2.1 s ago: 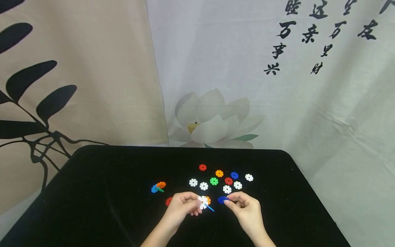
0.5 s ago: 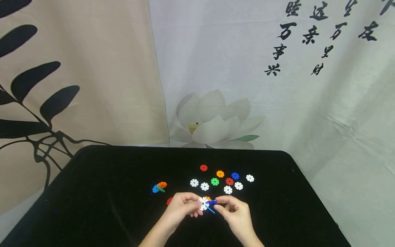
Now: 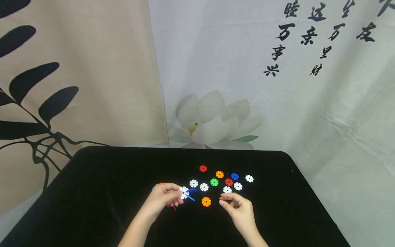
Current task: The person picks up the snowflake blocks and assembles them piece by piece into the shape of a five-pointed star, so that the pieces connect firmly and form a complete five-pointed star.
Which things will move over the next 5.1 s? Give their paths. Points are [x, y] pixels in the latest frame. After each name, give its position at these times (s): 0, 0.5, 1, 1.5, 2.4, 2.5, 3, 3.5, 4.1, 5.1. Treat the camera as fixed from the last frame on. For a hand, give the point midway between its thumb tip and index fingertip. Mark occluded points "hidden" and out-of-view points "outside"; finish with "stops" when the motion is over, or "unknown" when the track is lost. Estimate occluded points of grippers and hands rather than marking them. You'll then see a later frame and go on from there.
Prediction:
white and light blue snowflake block assembly: [185, 193] [153, 183] [141, 189] [139, 194] [138, 191] stops
dark blue snowflake block: [192, 191] [160, 179] [147, 185] [144, 193] [144, 187] stops
white snowflake block: [249, 178] [249, 178] [249, 178] [249, 178] [250, 183] [249, 184] [246, 192] [243, 198] [231, 202] [218, 203]
left hand: [179, 192] [147, 182] [134, 187] [132, 189] [186, 188] [194, 191] [204, 199] stops
right hand: [217, 198] [226, 192] [244, 178] [246, 179] [248, 184] [248, 185] [244, 193] [241, 198] [229, 201] [217, 203]

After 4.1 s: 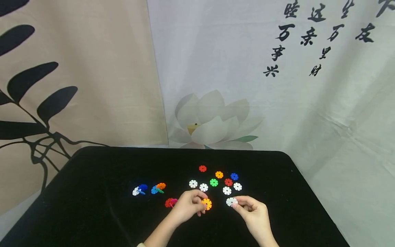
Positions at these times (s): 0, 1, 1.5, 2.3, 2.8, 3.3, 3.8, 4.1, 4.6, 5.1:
white snowflake block: [231, 202] [218, 203] [218, 204] [216, 205] [211, 203] [200, 199] [201, 201] stops
orange snowflake block: [207, 204] [208, 205] [209, 205] [208, 204] [204, 199] [194, 194] stops
left hand: [204, 202] [205, 200] [205, 201] [205, 200] [200, 195] [190, 190] stops
right hand: [229, 201] [217, 203] [216, 203] [213, 206] [211, 206] [233, 188] stops

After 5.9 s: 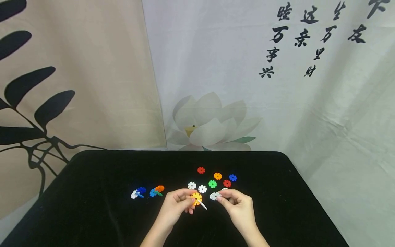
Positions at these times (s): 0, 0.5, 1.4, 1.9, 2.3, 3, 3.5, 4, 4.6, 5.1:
white snowflake block: [203, 205] [205, 207] [206, 210] [205, 212] [206, 211] [178, 203] [157, 210] [155, 212] stops
orange snowflake block: [196, 199] [199, 201] [199, 203] [199, 205] [199, 204] [173, 197] [152, 204] [151, 207] stops
white snowflake block: [215, 196] [209, 199] [207, 202] [206, 204] [206, 203] [181, 196] [160, 203] [159, 206] stops
left hand: [192, 195] [195, 197] [196, 199] [196, 202] [195, 200] [169, 193] [149, 200] [148, 204] [149, 198] [173, 187]
right hand: [215, 195] [208, 198] [205, 201] [204, 202] [204, 202] [215, 193] [221, 190] [222, 190] [221, 192] [221, 194]

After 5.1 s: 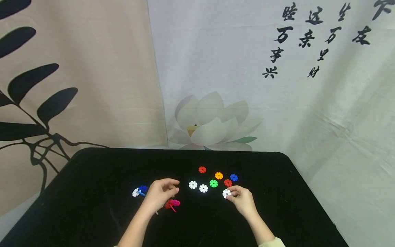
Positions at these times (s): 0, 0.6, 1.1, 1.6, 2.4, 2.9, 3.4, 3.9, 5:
white snowflake block: [226, 194] [227, 201] [227, 201] [228, 200] [220, 204] [216, 205] [216, 206] [215, 209] [207, 204]
white snowflake block: [193, 185] [193, 185] [193, 184] [193, 185] [201, 201] [205, 207] [205, 207] [206, 210] [199, 199]
left hand: [175, 186] [189, 180] [190, 182] [190, 183] [197, 199] [201, 204] [202, 205] [202, 207] [194, 196]
right hand: [223, 193] [224, 201] [223, 202] [224, 200] [217, 203] [214, 204] [213, 205] [211, 208] [206, 205]

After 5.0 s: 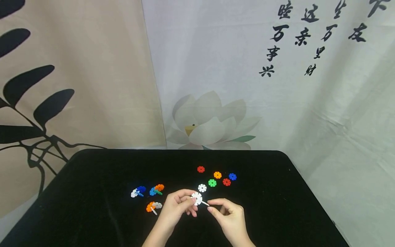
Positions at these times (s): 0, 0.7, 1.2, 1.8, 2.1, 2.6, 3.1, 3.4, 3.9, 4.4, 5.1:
white snowflake block: [204, 203] [194, 200] [193, 200] [194, 200] [195, 200] [199, 203] [201, 205] [203, 207] [203, 209] [206, 209] [207, 211]
white snowflake block: [197, 198] [186, 194] [185, 195] [186, 195] [187, 195] [191, 198] [194, 200] [195, 201] [196, 203] [199, 203] [200, 205]
white snowflake block: [202, 188] [202, 188] [202, 188] [202, 188] [205, 186] [208, 191] [205, 197] [204, 198] [204, 200] [207, 201] [208, 202]
left hand: [193, 196] [182, 192] [181, 192] [182, 192] [184, 192] [187, 195] [190, 197] [191, 197] [192, 199] [195, 201] [197, 202]
right hand: [205, 204] [202, 186] [199, 187] [200, 187] [204, 185] [207, 191] [205, 197] [203, 197] [203, 199] [203, 200] [205, 202]

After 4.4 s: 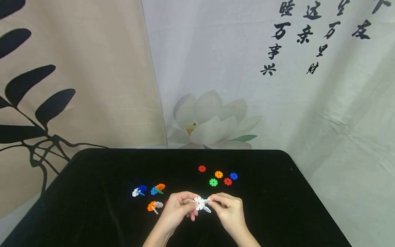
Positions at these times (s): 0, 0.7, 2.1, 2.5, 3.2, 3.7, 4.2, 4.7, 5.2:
blue snowflake block: [234, 176] [234, 176] [234, 176] [233, 176] [234, 177] [228, 184] [220, 194] [217, 197] [216, 200]
right hand: [204, 200] [206, 202] [230, 175] [231, 175] [233, 177] [226, 183] [219, 193] [215, 195] [214, 197]

